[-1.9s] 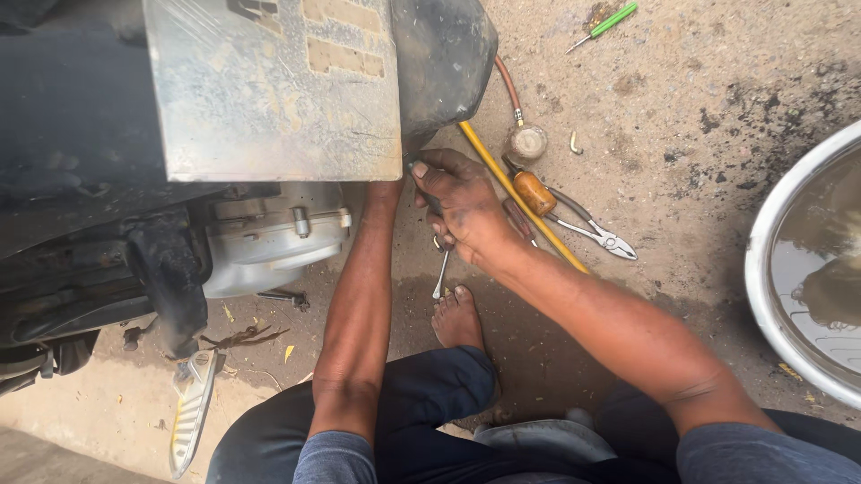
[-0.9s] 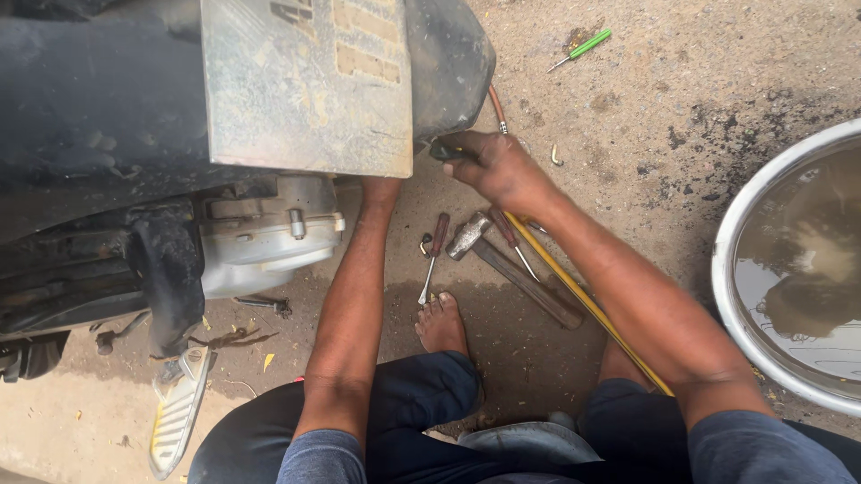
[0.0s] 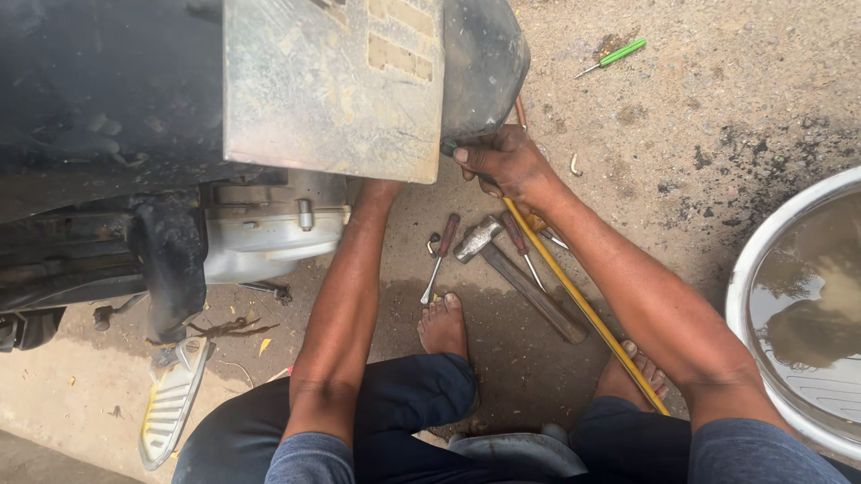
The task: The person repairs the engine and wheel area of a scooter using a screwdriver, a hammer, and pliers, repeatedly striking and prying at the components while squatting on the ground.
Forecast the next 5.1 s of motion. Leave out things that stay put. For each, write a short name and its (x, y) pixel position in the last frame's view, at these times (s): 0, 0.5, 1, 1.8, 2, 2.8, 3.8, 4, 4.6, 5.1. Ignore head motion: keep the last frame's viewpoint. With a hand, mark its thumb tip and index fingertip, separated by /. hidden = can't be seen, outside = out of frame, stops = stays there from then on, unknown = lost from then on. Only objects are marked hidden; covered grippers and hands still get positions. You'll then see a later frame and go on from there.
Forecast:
dark green-handled screwdriver: (451, 151) (440, 177) (449, 166) (465, 148) (455, 162) (438, 160) (452, 186) (469, 195) (463, 174) (445, 200)
left hand: (421, 134)/(407, 107) (421, 121)/(411, 99) (414, 127)/(408, 110) (408, 129)/(394, 110) (424, 148)/(387, 124) (415, 155)/(365, 115) (417, 155)/(404, 153) (423, 161)/(416, 150) (422, 157)/(409, 143) (427, 171)/(411, 152)
right hand: (457, 158)/(459, 156) (434, 166)/(430, 173) (450, 134)/(462, 143) (452, 157)/(452, 136) (490, 116)/(480, 97) (486, 92)/(491, 65) (450, 201)/(463, 170) (462, 218)/(466, 178) (468, 182)/(488, 178) (434, 224)/(439, 195)

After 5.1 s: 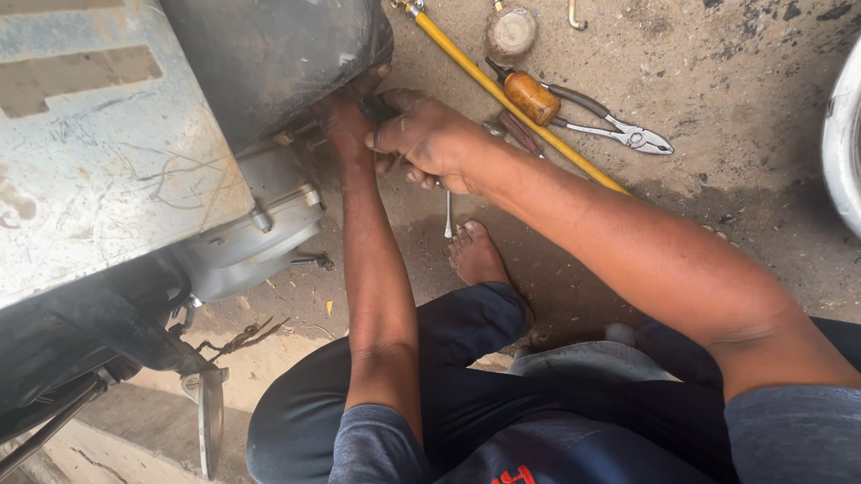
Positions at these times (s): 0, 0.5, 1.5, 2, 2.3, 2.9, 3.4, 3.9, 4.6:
dark green-handled screwdriver: (378, 110) (367, 123) (395, 83) (402, 41) (407, 104) (378, 119) (400, 115) (406, 57) (404, 93)
left hand: (376, 89)/(352, 72) (381, 89)/(347, 70) (371, 48)/(312, 44) (375, 68)/(368, 55) (374, 84)/(374, 84) (375, 79)/(369, 80) (366, 84)/(359, 80) (392, 52)/(369, 40) (369, 78)/(369, 64)
right hand: (369, 142)/(374, 107) (367, 157)/(364, 114) (416, 114)/(398, 49) (421, 83)/(401, 43) (407, 134)/(408, 92) (372, 146)/(371, 106) (388, 148)/(385, 85) (413, 80)/(420, 80) (403, 123)/(398, 80)

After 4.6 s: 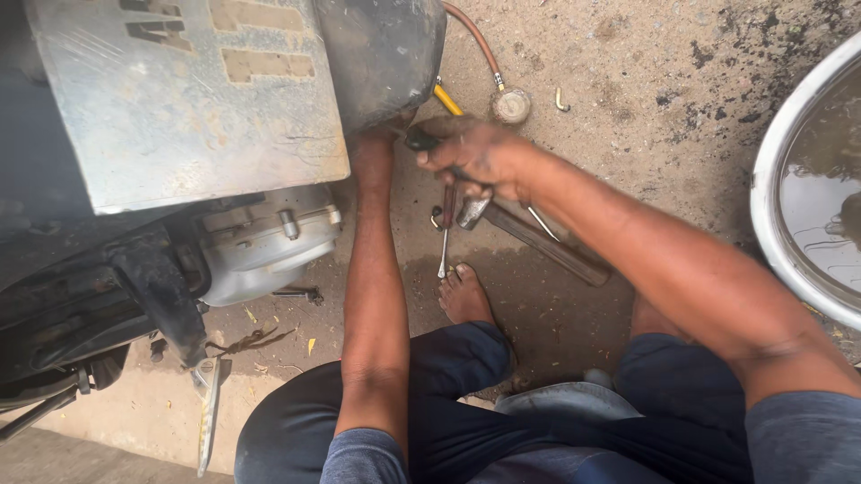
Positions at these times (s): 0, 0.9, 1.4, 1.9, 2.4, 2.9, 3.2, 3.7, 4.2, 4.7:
dark green-handled screwdriver: (418, 138) (410, 150) (435, 115) (400, 148) (440, 106) (394, 132) (391, 131) (413, 114) (393, 132) (383, 160)
left hand: (390, 129)/(391, 118) (402, 135)/(395, 130) (400, 133)/(393, 118) (409, 132)/(408, 114) (410, 118)/(392, 107) (402, 121)/(397, 118) (395, 116)/(384, 108) (395, 121)/(384, 111) (401, 121)/(402, 123) (398, 138)/(402, 136)
right hand: (415, 161)/(414, 129) (403, 177)/(416, 141) (437, 133)/(439, 109) (389, 160)/(399, 133) (424, 107)/(436, 120) (381, 139)/(386, 124) (391, 146)/(392, 123) (418, 132)/(414, 103) (376, 140)/(381, 113) (380, 163)/(379, 153)

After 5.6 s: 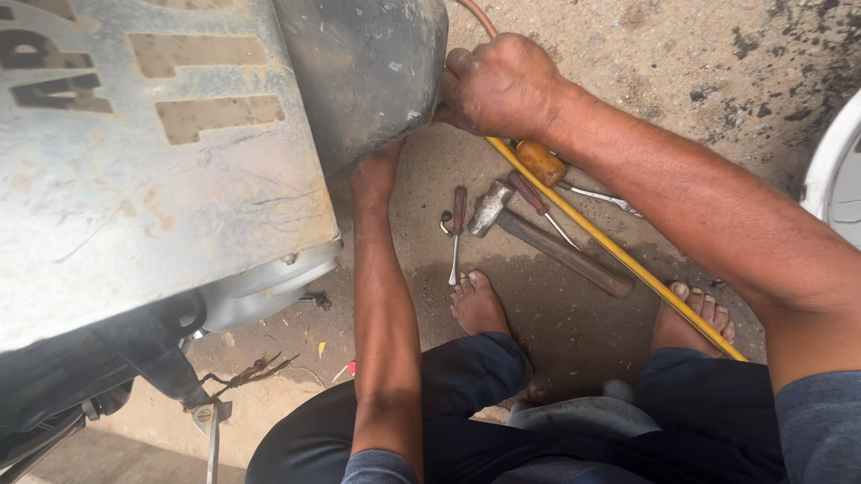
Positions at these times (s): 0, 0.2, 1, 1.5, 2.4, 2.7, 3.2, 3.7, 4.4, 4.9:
dark green-handled screwdriver: hidden hidden (431, 143) (431, 122) (426, 120) (419, 141) (409, 174) (364, 230) (443, 159) (418, 110)
left hand: (401, 134)/(396, 117) (397, 133)/(368, 113) (390, 116)/(371, 105) (400, 115)/(367, 90) (407, 115)/(376, 92) (391, 112)/(372, 90) (389, 149)/(347, 128) (384, 132)/(324, 106) (391, 107)/(380, 92) (394, 110)/(371, 90)
right hand: (441, 117)/(467, 80) (451, 112)/(470, 87) (438, 167)/(433, 126) (442, 142)/(451, 115) (443, 130)/(448, 118) (417, 181)/(414, 175) (416, 199)/(423, 176) (368, 250)/(376, 230) (438, 183)/(444, 152) (433, 138)/(441, 109)

